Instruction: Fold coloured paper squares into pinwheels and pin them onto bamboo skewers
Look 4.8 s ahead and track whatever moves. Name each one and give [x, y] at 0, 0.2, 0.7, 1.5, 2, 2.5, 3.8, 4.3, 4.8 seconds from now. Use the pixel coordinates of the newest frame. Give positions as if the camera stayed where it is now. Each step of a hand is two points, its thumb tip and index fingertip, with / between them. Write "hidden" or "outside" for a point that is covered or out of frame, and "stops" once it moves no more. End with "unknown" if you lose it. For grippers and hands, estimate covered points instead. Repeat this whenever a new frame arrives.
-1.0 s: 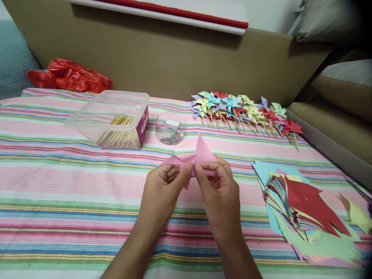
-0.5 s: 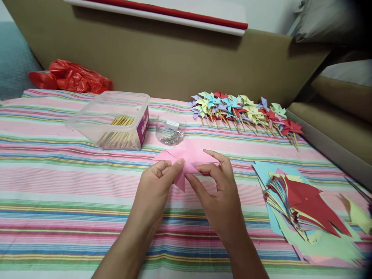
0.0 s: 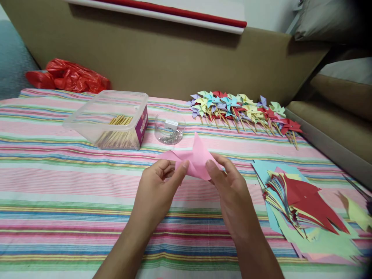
pink paper pinwheel: [192, 161] [199, 166] [196, 171] [200, 161] [188, 160] [176, 157] [192, 160] [192, 161] [188, 159]
left hand: [191, 162]/[183, 181] [196, 169]/[186, 185] [193, 172]/[189, 185] [202, 167]/[199, 172] [185, 157]/[183, 173] [176, 153]/[171, 171] [193, 162]/[186, 180] [192, 163]/[186, 182] [191, 162]/[183, 186]
right hand: [208, 161]/[207, 153] [199, 169]/[196, 166] [197, 174]/[192, 169] [201, 161]/[199, 165] [204, 162]/[199, 164] [190, 174]/[187, 172] [196, 167]/[199, 171] [196, 168]/[199, 172] [194, 168]/[197, 173]

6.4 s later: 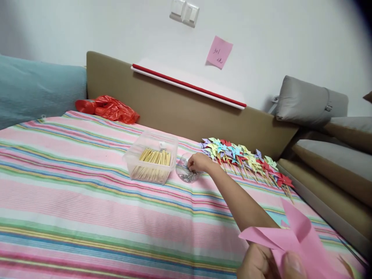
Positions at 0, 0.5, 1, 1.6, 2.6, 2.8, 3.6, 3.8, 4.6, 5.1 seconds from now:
pink paper pinwheel: hidden hidden [257, 225] [273, 221] [297, 236] [298, 237] [299, 236] [299, 237] [276, 223] [241, 206]
small metal pin: hidden hidden [195, 166] [297, 251] [306, 256] [309, 258] hidden hidden hidden hidden
right hand: [187, 168]/[188, 167] [187, 172]/[188, 169] [196, 167]/[199, 168] [312, 249]/[300, 257] [318, 260]/[309, 264] [320, 263]/[314, 267] [315, 255]/[307, 255] [313, 252]/[321, 232] [281, 227]/[272, 229] [247, 208]/[237, 211]

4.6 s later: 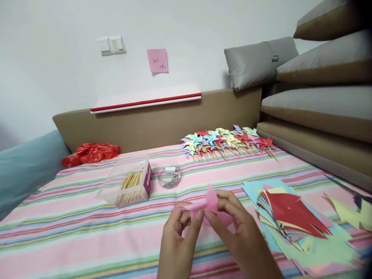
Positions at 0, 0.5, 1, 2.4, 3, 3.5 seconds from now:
pink paper pinwheel: [206, 207] [201, 197] [200, 203] [196, 189] [192, 191] [206, 186]
right hand: [207, 210]/[204, 214] [202, 198]/[200, 203] [203, 201]/[201, 208] [197, 201]/[196, 194] [192, 197]/[190, 196] [204, 193]/[199, 184]

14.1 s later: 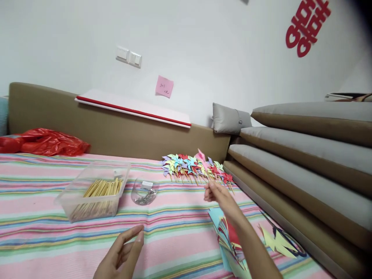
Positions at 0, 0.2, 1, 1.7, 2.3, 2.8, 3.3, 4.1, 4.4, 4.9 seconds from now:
bamboo skewer: [207, 176] [208, 165] hidden hidden hidden hidden hidden hidden hidden hidden
red paper square: [232, 231] [232, 231] [232, 231] [243, 236] [245, 234] [258, 204] [167, 226] [155, 218] [160, 218] [162, 218]
right hand: [209, 180]/[204, 190] [203, 165]/[203, 169] [219, 182]/[222, 181] [240, 246]/[231, 230] [241, 227]/[240, 229] [260, 202]/[251, 194] [178, 210]/[169, 205] [160, 240]/[156, 241] [165, 230]/[162, 234] [167, 228]/[165, 231]

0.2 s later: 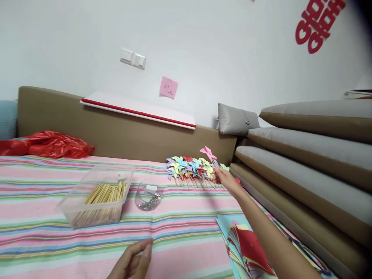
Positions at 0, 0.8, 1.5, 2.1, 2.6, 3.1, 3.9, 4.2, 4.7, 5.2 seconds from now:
red paper square: [251, 246] [251, 246] [259, 250] [260, 248] [276, 216] [176, 241] [162, 231] [168, 231] stops
right hand: [211, 168]/[210, 173] [227, 186]/[230, 185] [255, 261]/[242, 241] [254, 238]/[252, 240] [278, 212]/[266, 203] [186, 221]/[176, 214] [166, 255]/[162, 256] [172, 243]/[168, 247] [174, 240]/[172, 244] [173, 242]/[172, 246]

